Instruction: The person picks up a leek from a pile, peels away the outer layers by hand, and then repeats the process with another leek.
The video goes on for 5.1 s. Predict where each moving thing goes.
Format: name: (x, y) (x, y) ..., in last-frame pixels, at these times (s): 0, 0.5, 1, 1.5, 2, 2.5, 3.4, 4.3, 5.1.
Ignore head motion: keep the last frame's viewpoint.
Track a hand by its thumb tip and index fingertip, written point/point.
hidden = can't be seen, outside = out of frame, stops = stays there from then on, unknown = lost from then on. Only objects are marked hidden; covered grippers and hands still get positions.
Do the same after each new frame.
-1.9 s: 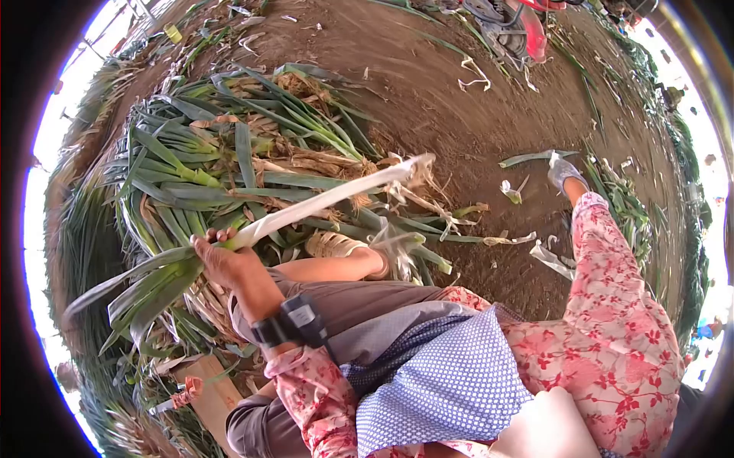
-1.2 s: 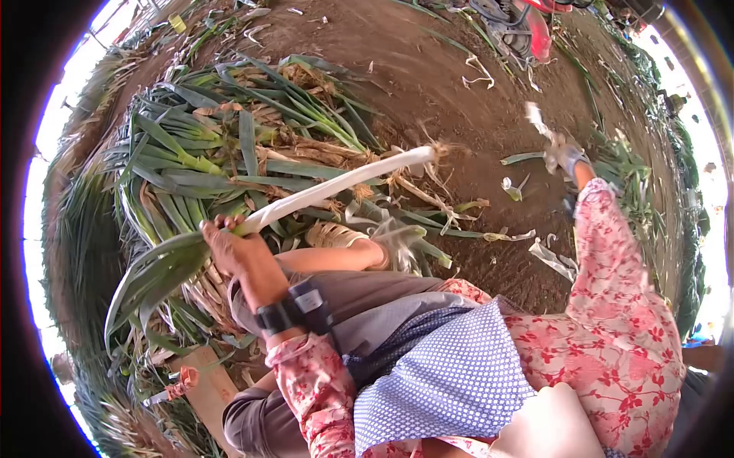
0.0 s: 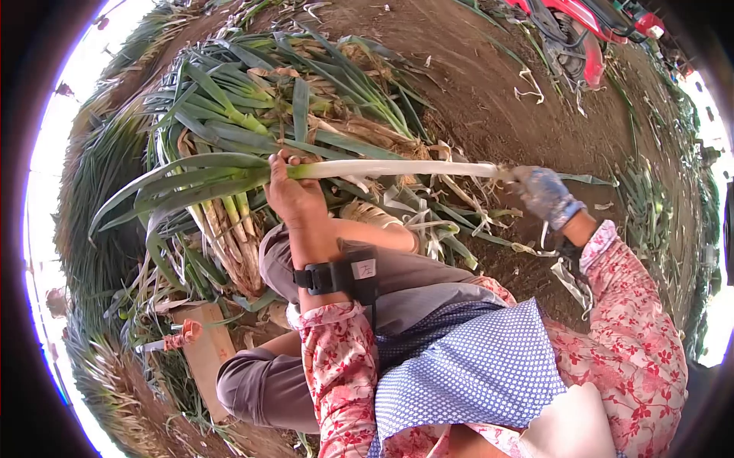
leek with long white stalk: (321, 169) (323, 156) (319, 161) (318, 159) (309, 164) (236, 186) hidden hidden hidden
leek with straight stalk and green leaves: hidden hidden hidden hidden hidden hidden hidden (295, 119) (339, 137)
left hand: (272, 156)/(276, 154) (306, 143)/(296, 138) (299, 148)/(291, 152) (293, 149)/(288, 154) (286, 154)/(285, 153) (191, 196)/(185, 196) (219, 157)/(230, 138) (294, 148)/(297, 145) (312, 130)/(311, 122)
right hand: (520, 184)/(519, 179) (443, 180)/(439, 152) (432, 186)/(436, 182) (557, 191)/(562, 185) (458, 174)/(451, 148) (413, 202)/(404, 186) (413, 172)/(419, 167) (321, 137)/(329, 143) (471, 219)/(470, 209)

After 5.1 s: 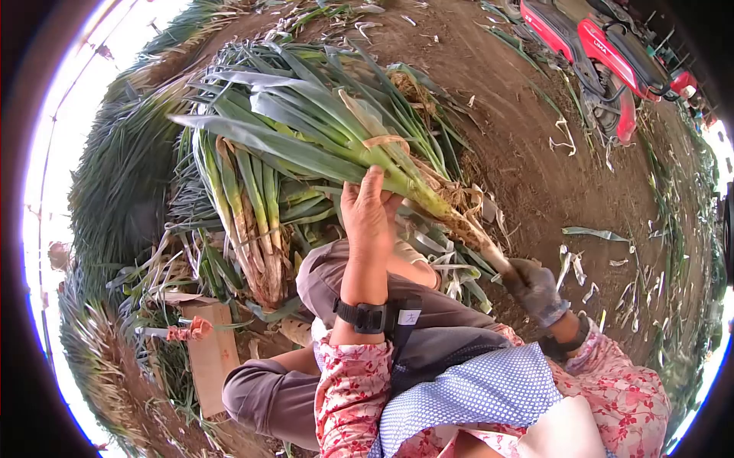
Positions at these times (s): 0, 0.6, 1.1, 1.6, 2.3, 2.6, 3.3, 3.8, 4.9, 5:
leek with straight stalk and green leaves: (396, 181) (372, 190) (388, 169) (388, 196) (396, 197) (372, 198) (360, 200) (361, 199) (370, 194) (369, 195)
left hand: (373, 170)/(370, 160) (367, 195)/(372, 192) (326, 175)/(342, 169) (367, 178)/(366, 170) (362, 176)/(363, 167) (329, 176)/(331, 167) (330, 180)/(330, 176) (313, 182)/(315, 179) (346, 182)/(349, 181) (347, 182)/(349, 182)
right hand: (503, 277)/(503, 265) (461, 266)/(447, 280) (484, 262)/(469, 273) (421, 214)/(425, 201) (471, 225)/(477, 223) (562, 269)/(572, 259) (398, 232)/(398, 226) (527, 225)/(528, 210) (437, 216)/(436, 202) (439, 218)/(435, 206)

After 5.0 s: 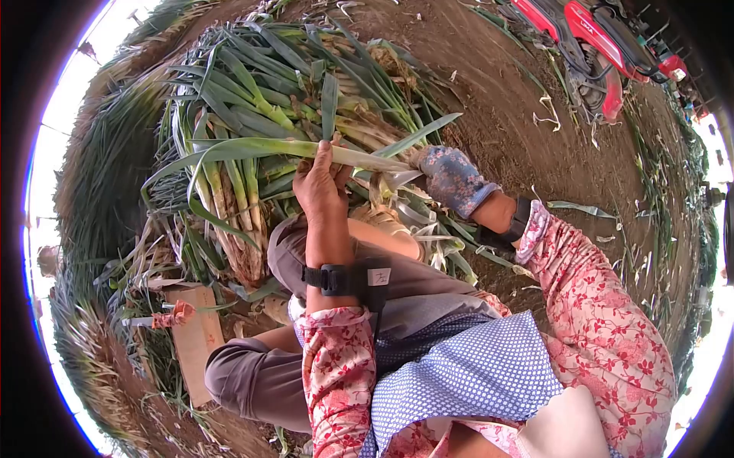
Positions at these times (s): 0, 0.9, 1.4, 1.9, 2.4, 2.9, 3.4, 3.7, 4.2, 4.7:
leek with straight stalk and green leaves: (344, 156) (312, 187) (321, 176) (350, 118) (400, 144) (373, 120) (283, 144) (89, 269) hidden hidden
left hand: (321, 143)/(324, 144) (263, 158)/(273, 169) (279, 152)/(293, 147) (295, 127)/(308, 126) (371, 165)/(339, 156) (439, 233)/(440, 228) (354, 185)/(342, 161) (86, 254)/(92, 239) (274, 100)/(296, 86) (332, 139)/(341, 137)
right hand: (417, 179)/(412, 166) (544, 262)/(548, 253) (435, 233)/(436, 217) (495, 235)/(468, 251) (497, 234)/(469, 260) (516, 227)/(481, 262) (449, 280)/(427, 264) (421, 234)/(399, 234) (400, 219)/(395, 229) (405, 153)/(407, 145)

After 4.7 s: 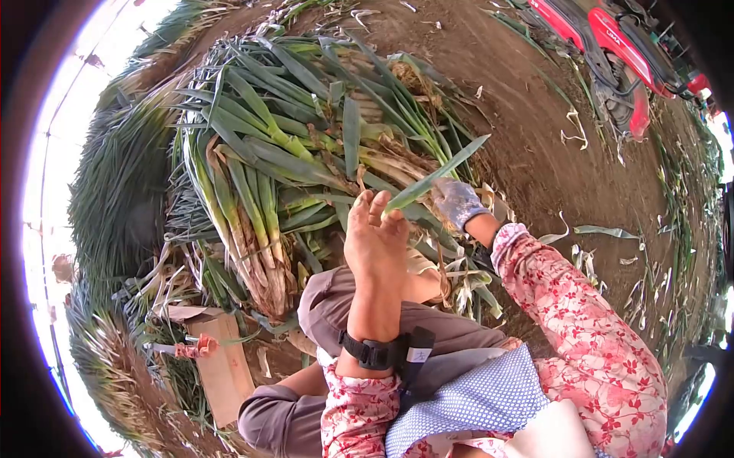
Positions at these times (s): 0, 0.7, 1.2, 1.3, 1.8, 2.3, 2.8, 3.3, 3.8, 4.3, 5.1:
leek with curved stalk and green leaves: (373, 158) (344, 150) (388, 205) (386, 247) (381, 260) (371, 256) (366, 258) (356, 246) (355, 254) (345, 248) (333, 284)
left hand: (359, 203)/(369, 198) (369, 203)/(369, 197) (349, 192)/(371, 178) (331, 195)/(348, 179) (335, 206)/(337, 197) (337, 203)/(344, 194) (319, 210)/(324, 199) (311, 211)/(310, 200) (338, 214)/(330, 202) (320, 217)/(313, 202) (287, 228)/(293, 219)
right hand: (435, 194)/(437, 185) (421, 189)/(425, 177) (501, 284)/(494, 261) (498, 307)/(489, 282) (412, 257)/(409, 232) (387, 243)/(383, 224) (498, 255)/(495, 249) (584, 244)/(593, 239) (369, 243)/(377, 219) (457, 197)/(465, 191) (372, 255)/(375, 248)

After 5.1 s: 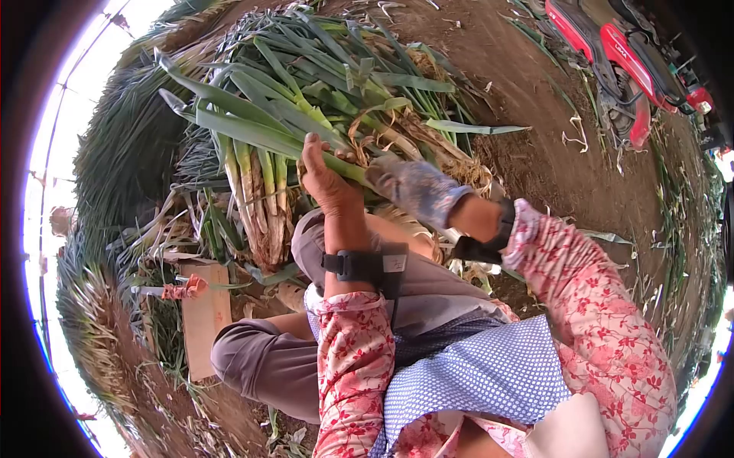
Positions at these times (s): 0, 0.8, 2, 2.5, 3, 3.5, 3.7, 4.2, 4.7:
leek with curved stalk and green leaves: (344, 169) (352, 171) (371, 185) (351, 178) (340, 183) (340, 179) (339, 179) (338, 177) (345, 176)
left hand: (309, 136)/(313, 136) (294, 138)/(329, 119) (279, 164)/(308, 140) (275, 160)/(302, 153) (268, 171)/(293, 172) (275, 163)/(292, 164) (281, 161)/(295, 164) (282, 161)/(301, 164) (291, 155)/(298, 167)
right hand: (378, 172)/(380, 175) (370, 173)/(366, 189) (581, 212)/(575, 220) (555, 192)/(557, 188) (408, 185)/(407, 182) (459, 213)/(462, 187) (429, 202)/(428, 186) (505, 192)/(507, 185) (435, 191)/(437, 182)

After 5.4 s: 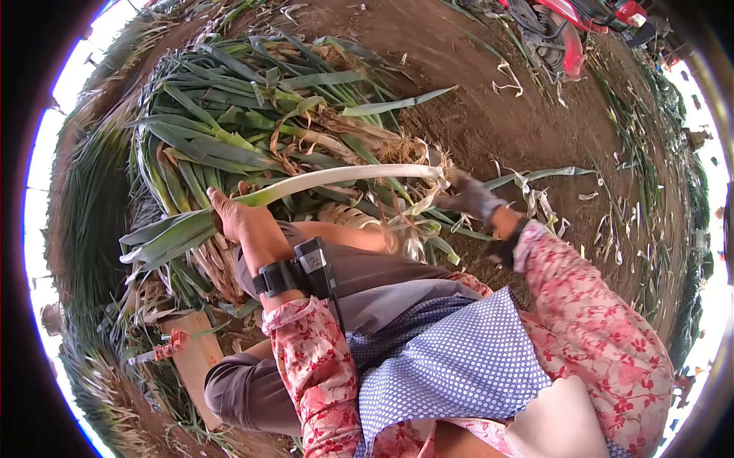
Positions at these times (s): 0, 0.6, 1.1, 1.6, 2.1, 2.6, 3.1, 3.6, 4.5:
leek with curved stalk and green leaves: (273, 192) (268, 194) (301, 181) (363, 141) (220, 187) (83, 292) hidden hidden hidden
left hand: (219, 195)/(218, 194) (223, 167)/(239, 172) (209, 189)/(214, 179) (187, 272)/(195, 272) (218, 223)/(215, 203) (86, 292)/(89, 280) (128, 312)/(134, 299) (272, 137)/(291, 133) (233, 120)/(265, 105)
right hand: (443, 201)/(448, 177) (465, 206)/(466, 184) (390, 210)/(387, 209) (425, 182)/(422, 191) (308, 226)/(314, 226) (330, 263)/(317, 238) (372, 240)/(372, 236) (371, 144)/(380, 127) (407, 213)/(406, 202)

